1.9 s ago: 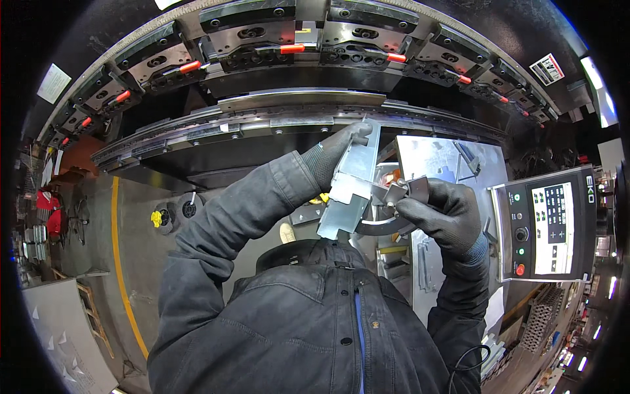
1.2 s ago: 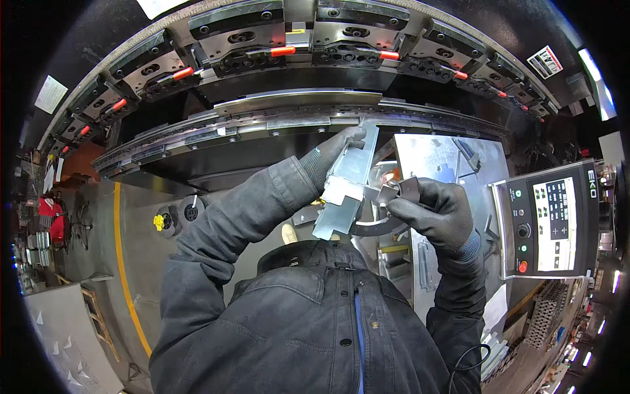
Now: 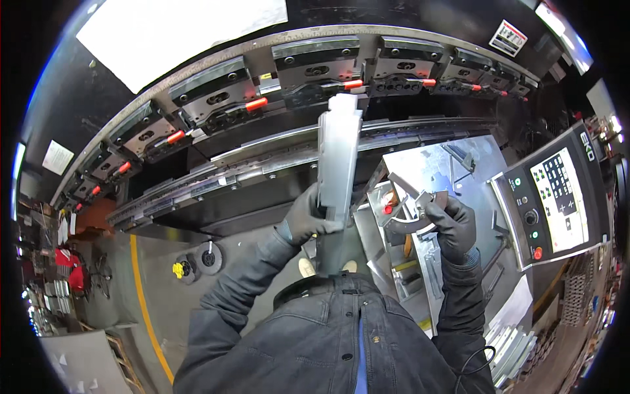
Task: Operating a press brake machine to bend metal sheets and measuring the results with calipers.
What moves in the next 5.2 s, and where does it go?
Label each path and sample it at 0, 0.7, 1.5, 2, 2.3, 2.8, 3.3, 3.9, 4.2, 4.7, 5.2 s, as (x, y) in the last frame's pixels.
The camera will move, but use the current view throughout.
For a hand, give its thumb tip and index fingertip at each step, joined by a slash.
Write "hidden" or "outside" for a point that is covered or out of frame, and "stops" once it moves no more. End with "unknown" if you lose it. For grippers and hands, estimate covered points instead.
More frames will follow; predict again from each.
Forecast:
bent sheet metal channel: (338, 163) (313, 271) (321, 274) (320, 271) (322, 269) (324, 262) (327, 258) stops
steel bevel protractor: (413, 209) (369, 258) (364, 258) (363, 257) (363, 259) (366, 266) (366, 263) (367, 260) stops
left hand: (338, 223)/(335, 183) (338, 216)/(333, 199) (347, 249)/(336, 202) (339, 247)/(330, 201) (338, 246)/(328, 196) (338, 238)/(325, 196) (337, 239)/(325, 195) (336, 222)/(334, 199) (336, 227)/(334, 203) (334, 232)/(334, 205) (337, 235)/(338, 206)
right hand: (431, 205)/(428, 198) (381, 254)/(383, 254) (377, 251)/(389, 258) (374, 252)/(377, 253) (374, 255)/(374, 253) (379, 264)/(377, 262) unknown

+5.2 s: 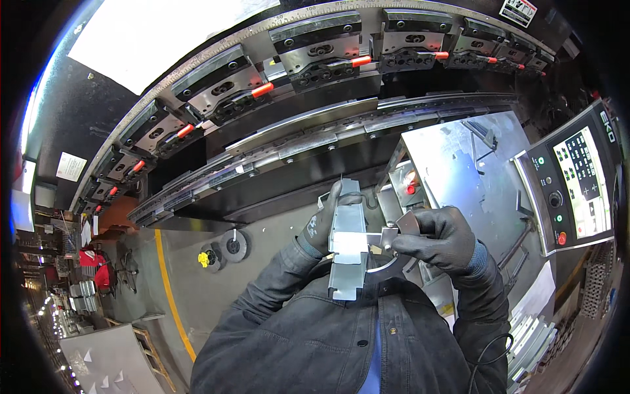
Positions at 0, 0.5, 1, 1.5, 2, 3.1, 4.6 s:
bent sheet metal channel: (348, 241) (349, 242) (350, 242) (348, 242) (348, 244) (363, 248) (358, 219)
steel bevel protractor: (389, 242) (389, 242) (393, 242) (394, 242) (398, 247) (413, 250) (496, 208)
left hand: (357, 218)/(357, 189) (357, 211)/(346, 182) (353, 220)/(345, 183) (351, 208)/(352, 190) (345, 199)/(352, 197) (338, 208)/(360, 194) (361, 231)/(369, 201)
right hand: (399, 242)/(399, 233) (401, 241)/(399, 234) (402, 240)/(404, 236) (405, 241)/(401, 234) (407, 246)/(408, 244) (419, 253)/(428, 256) (534, 191)/(540, 183)

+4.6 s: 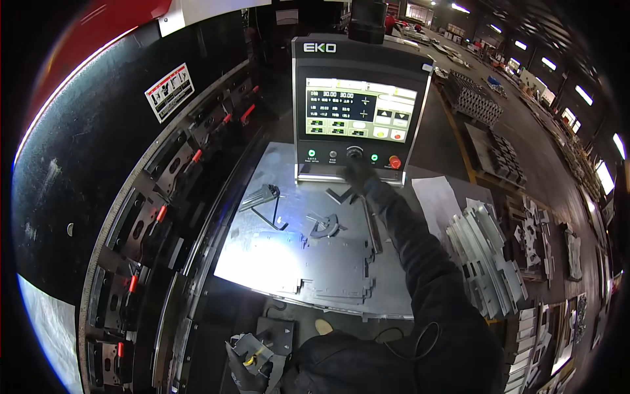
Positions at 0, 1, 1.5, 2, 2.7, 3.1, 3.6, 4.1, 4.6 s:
right hand: (341, 169)/(338, 156) (342, 127)/(349, 108) (355, 132)/(363, 109) (392, 127)/(404, 109) (382, 127)/(394, 108) (337, 124)/(341, 99) (357, 146)/(365, 124) (383, 150)/(390, 130) (377, 144)/(382, 126)

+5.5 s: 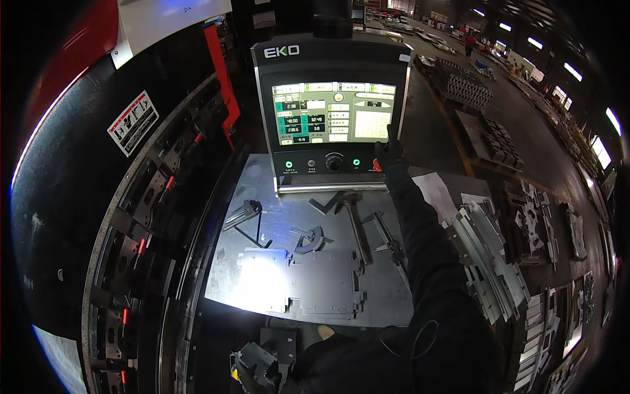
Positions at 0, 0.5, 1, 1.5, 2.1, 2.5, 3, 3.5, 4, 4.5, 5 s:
bent sheet metal channel: (258, 364) (259, 364) (258, 365) (259, 366) (258, 365) (262, 363) (294, 306) (295, 290) (292, 289) (294, 292) (287, 292)
digital caliper: (394, 248) (394, 248) (394, 248) (394, 248) (394, 248) (394, 248) (394, 248) (387, 253) (346, 254) (249, 259) (247, 235)
left hand: (272, 370)/(237, 356) (271, 369)/(238, 356) (276, 371)/(244, 352) (282, 369)/(246, 351) (276, 369)/(242, 353) (271, 369)/(240, 349) (282, 306)/(296, 278) (295, 286)/(311, 281) (258, 276)/(244, 252) (286, 307)/(274, 286) (283, 276)/(260, 254)
right hand: (380, 142)/(388, 122) (378, 140)/(387, 121) (377, 146)/(387, 128) (375, 110)/(384, 88) (353, 159)/(361, 137) (358, 166)/(366, 147) (372, 251)/(377, 233) (407, 259)/(411, 251) (406, 256)/(407, 243) (344, 246)/(336, 227) (340, 249)/(336, 227)

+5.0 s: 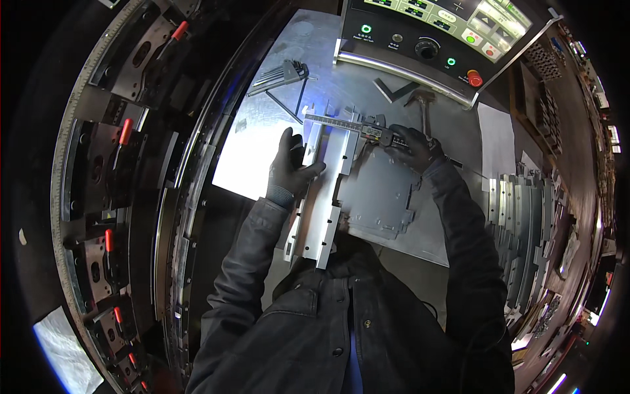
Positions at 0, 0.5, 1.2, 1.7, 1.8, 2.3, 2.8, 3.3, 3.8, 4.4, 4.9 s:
digital caliper: (374, 133) (368, 112) (378, 105) (383, 107) (378, 103) (341, 224) (328, 245) (337, 242) (347, 245) (348, 249) (338, 254)
left hand: (317, 163)/(292, 130) (319, 164)/(304, 130) (319, 165)/(304, 133) (315, 166)/(299, 135) (316, 165)/(298, 135) (275, 223)/(276, 209) (285, 230)/(288, 214) (295, 235)/(285, 210) (304, 240)/(279, 214) (298, 236)/(276, 209) (302, 239)/(288, 212)
right hand: (391, 148)/(394, 121) (398, 152)/(396, 130) (396, 151)/(396, 134) (395, 151)/(393, 133) (396, 149)/(394, 130) (383, 228)/(381, 209) (380, 226)/(381, 203) (387, 225)/(385, 205) (376, 227)/(382, 207) stops

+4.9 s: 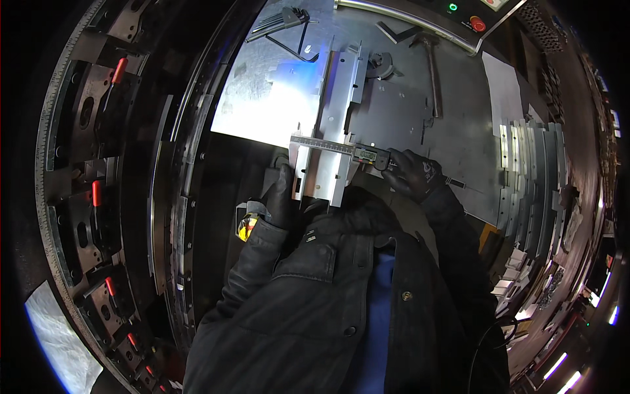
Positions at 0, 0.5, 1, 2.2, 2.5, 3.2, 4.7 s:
bent sheet metal channel: (332, 128) (335, 127) (336, 127) (331, 127) (332, 126) (324, 146) (324, 142)
digital caliper: (367, 155) (372, 154) (370, 154) (366, 154) (366, 154) (388, 88) (386, 96)
left hand: (310, 190)/(294, 160) (311, 182)/(310, 165) (309, 182)/(311, 170) (305, 184)/(309, 168) (307, 185)/(309, 168) (301, 205)/(297, 182) (301, 202)/(293, 175)
right hand: (389, 172)/(392, 146) (395, 173)/(394, 146) (395, 172)/(395, 148) (392, 170)/(392, 148) (393, 171)/(392, 148) (408, 108)/(409, 91) (408, 105)/(401, 97)

